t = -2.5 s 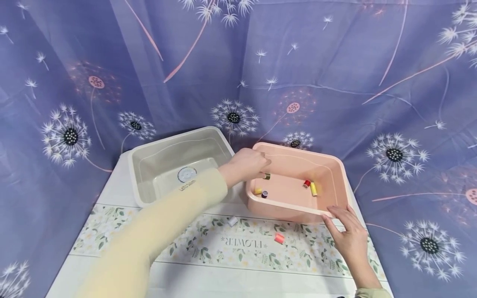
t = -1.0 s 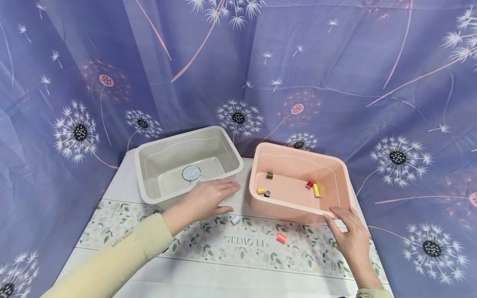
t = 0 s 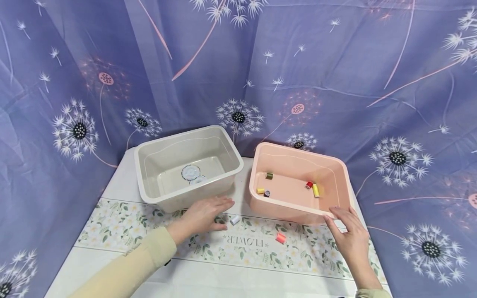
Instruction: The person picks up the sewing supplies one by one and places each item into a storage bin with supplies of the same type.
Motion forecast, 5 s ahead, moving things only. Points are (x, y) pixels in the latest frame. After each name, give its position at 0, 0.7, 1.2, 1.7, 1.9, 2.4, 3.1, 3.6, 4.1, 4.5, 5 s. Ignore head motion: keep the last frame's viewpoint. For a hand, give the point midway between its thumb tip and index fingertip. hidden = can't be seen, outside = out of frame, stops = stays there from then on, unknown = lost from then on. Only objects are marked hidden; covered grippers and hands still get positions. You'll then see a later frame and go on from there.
white thread spool: (235, 220) (235, 220) (235, 220) (235, 220) (235, 220) (235, 220) (235, 221) (235, 220) (233, 217) (232, 215) (234, 210)

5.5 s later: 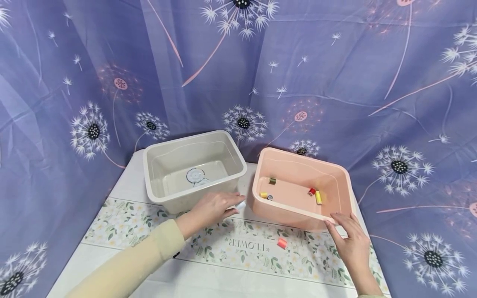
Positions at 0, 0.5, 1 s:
white thread spool: (241, 204) (247, 196) (257, 187)
left hand: (245, 205) (251, 195) (261, 187)

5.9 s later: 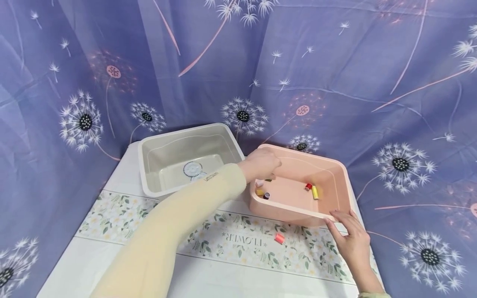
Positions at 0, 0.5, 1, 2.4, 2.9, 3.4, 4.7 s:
left hand: (278, 174) (272, 175) (267, 179) (260, 223) (263, 236) (265, 239) (279, 241)

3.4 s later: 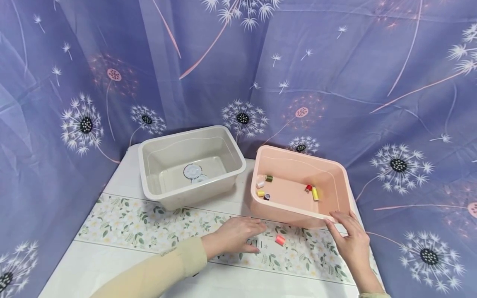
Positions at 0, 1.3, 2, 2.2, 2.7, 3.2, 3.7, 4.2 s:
left hand: (266, 241) (279, 243) (282, 243) (282, 242) (282, 241) (281, 242) (277, 243) (276, 242)

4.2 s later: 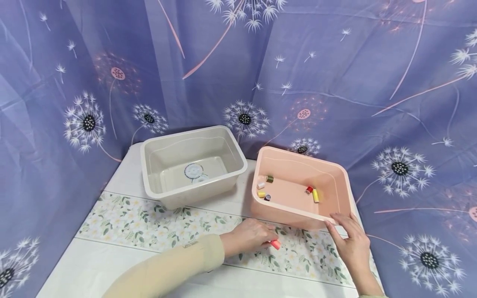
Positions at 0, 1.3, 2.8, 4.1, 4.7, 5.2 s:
coral pink thread spool: (275, 244) (275, 229) (287, 193) hidden hidden hidden
left hand: (276, 243) (277, 227) (287, 193) unknown

